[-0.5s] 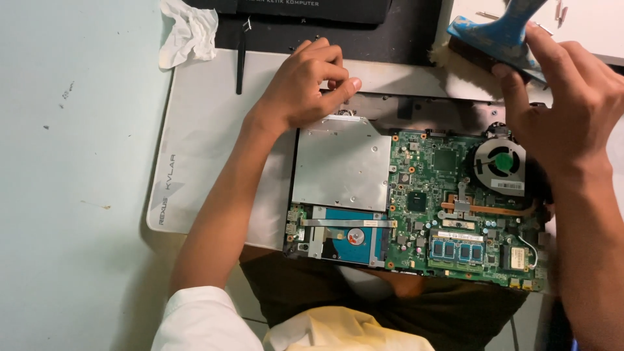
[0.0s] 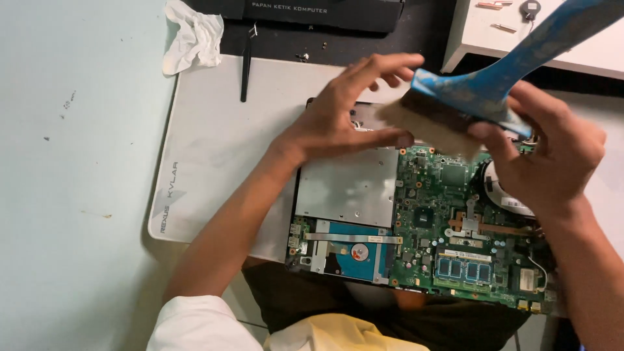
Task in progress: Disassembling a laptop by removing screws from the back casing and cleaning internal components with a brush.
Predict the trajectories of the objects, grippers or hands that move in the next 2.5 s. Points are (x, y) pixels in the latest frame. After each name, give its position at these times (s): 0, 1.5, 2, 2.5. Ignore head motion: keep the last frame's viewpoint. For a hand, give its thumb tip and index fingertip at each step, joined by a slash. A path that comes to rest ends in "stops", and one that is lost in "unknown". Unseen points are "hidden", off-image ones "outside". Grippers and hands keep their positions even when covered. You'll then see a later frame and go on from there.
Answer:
blue-handled paintbrush: (473, 98) (273, 88) (280, 102) (291, 134)
orange-handled screwdriver: hidden (493, 105) (574, 133) (616, 148)
left hand: (408, 145)/(413, 71) (326, 95)/(325, 87) (323, 120)/(324, 118) (313, 86)/(301, 89)

